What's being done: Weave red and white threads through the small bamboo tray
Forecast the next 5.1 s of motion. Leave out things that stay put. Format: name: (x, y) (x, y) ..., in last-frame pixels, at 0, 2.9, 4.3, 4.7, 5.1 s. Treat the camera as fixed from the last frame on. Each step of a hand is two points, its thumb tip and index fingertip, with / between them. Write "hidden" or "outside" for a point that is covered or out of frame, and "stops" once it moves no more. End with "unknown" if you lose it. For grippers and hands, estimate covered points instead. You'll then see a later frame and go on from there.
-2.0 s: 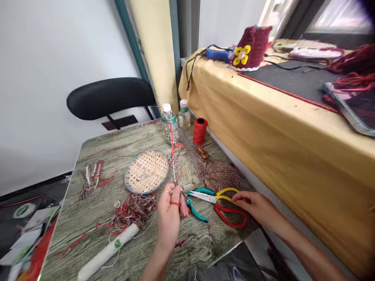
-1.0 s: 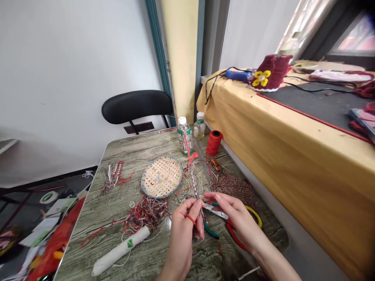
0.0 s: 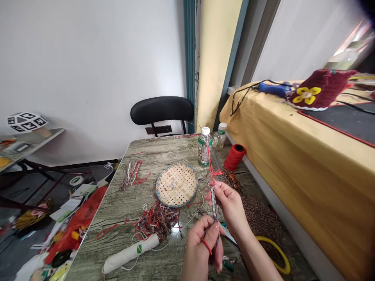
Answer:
braided multicolor cord with ring: (214, 208) (280, 234) (269, 252) (201, 262) (171, 278)
right hand: (213, 184)/(208, 188) (287, 219)/(262, 214) outside/(221, 263) (208, 230)/(192, 219) (191, 201)/(175, 216)

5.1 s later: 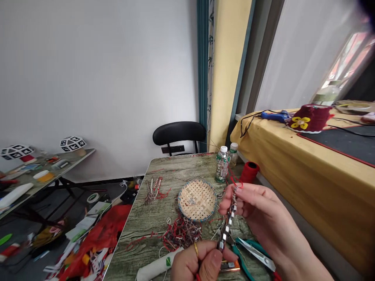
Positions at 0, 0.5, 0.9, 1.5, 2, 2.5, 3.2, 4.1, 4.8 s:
braided multicolor cord with ring: (228, 224) (195, 196) (186, 179) (204, 186) (230, 220) (221, 228) (220, 225) (212, 240) (208, 236)
right hand: (232, 186)/(223, 196) (217, 169)/(206, 159) (191, 206)/(186, 222) (219, 219)/(206, 197) (233, 219)/(238, 243) (234, 226)/(246, 251) (225, 226)/(222, 239) (224, 250)/(213, 237) (215, 251)/(211, 237)

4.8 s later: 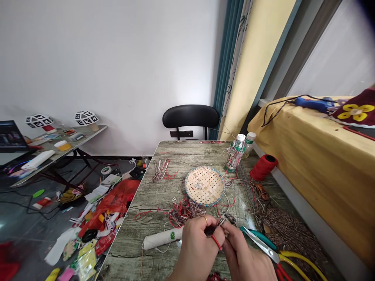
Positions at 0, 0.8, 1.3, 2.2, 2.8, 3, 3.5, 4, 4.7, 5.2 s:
braided multicolor cord with ring: (218, 224) (216, 222) (226, 240) (217, 226) (216, 228) (213, 221) (217, 224) (215, 222) (218, 221) (222, 231)
left hand: (217, 228)/(223, 240) (218, 216)/(219, 220) (231, 240)/(228, 234) (219, 226)/(217, 225) (220, 225)/(220, 222) (215, 217)/(215, 217) (218, 219)/(216, 221) (216, 220)/(212, 221) (217, 212)/(220, 219) (230, 233)/(225, 224)
right hand: (225, 239)/(220, 225) (228, 241)/(227, 251) (238, 223)/(241, 246) (229, 232)/(223, 228) (226, 234)/(225, 240) (230, 239)/(227, 233) (228, 235)/(226, 222) (223, 229)/(219, 228) (228, 232)/(223, 236) (232, 221)/(225, 223)

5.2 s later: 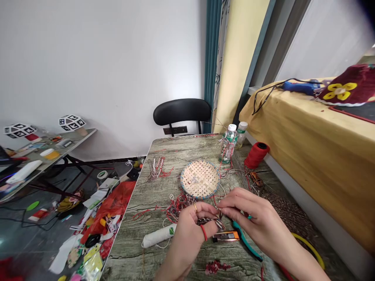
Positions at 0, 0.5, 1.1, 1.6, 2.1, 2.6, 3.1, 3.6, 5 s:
braided multicolor cord with ring: (216, 221) (213, 209) (214, 209) (217, 209) (216, 206) (220, 211) (219, 208) (210, 205) (206, 205)
left hand: (224, 222)/(218, 214) (214, 208)/(212, 207) (217, 210)/(212, 211) (217, 208)/(218, 210) (215, 210)/(220, 216) (213, 205)/(216, 215) (207, 205)/(210, 212) (209, 207)/(213, 211) (195, 203)/(199, 208)
right hand: (225, 210)/(218, 213) (216, 220)/(221, 214) (223, 213)/(219, 214) (222, 210)/(223, 212) (224, 212)/(220, 210) (226, 213)/(228, 218) (233, 198)/(227, 205) (216, 209)/(214, 198) (251, 194)/(248, 194)

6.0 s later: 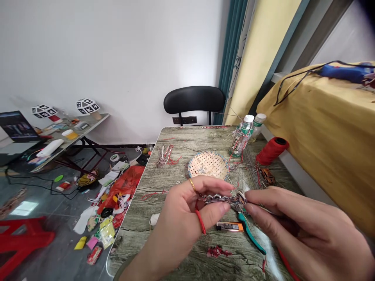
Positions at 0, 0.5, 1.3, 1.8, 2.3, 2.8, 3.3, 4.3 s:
braided multicolor cord with ring: (225, 200) (227, 204) (234, 215) (220, 241) (226, 249) (230, 243) (239, 216) (192, 241)
left hand: (228, 207)/(232, 191) (230, 209)/(233, 197) (232, 214)/(227, 205) (233, 216)/(240, 222) (254, 228)/outside (239, 200)/(269, 274) (244, 225)/(254, 239) (176, 238)/(176, 232)
right hand: (246, 211)/(241, 207) (277, 195)/(263, 176) (245, 221)/(244, 223) (245, 233)/(240, 243) (266, 233)/(249, 237) (271, 233)/(269, 253) (264, 206)/(254, 205) (201, 257)/(183, 239)

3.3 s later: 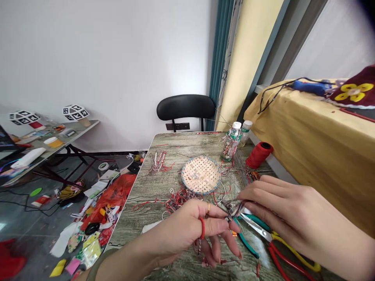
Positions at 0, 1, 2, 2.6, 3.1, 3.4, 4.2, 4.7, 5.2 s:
braided multicolor cord with ring: (229, 218) (183, 246) (189, 270) (197, 243) (183, 256) (168, 257) (159, 240) (133, 263) (143, 236)
left hand: (232, 226)/(242, 238) (168, 244)/(168, 238) (177, 245)/(176, 246) (151, 210)/(160, 213) (168, 232)/(192, 230) (146, 217)/(168, 217) (124, 214)/(124, 218) (105, 220)/(90, 268) (126, 203)/(116, 229)
right hand: (249, 206)/(242, 206) (193, 261)/(176, 245) (189, 279)/outside (188, 257)/(189, 268) (180, 267)/(171, 262) (172, 271)/outside (182, 257)/(170, 240) (196, 257)/(194, 198) unknown

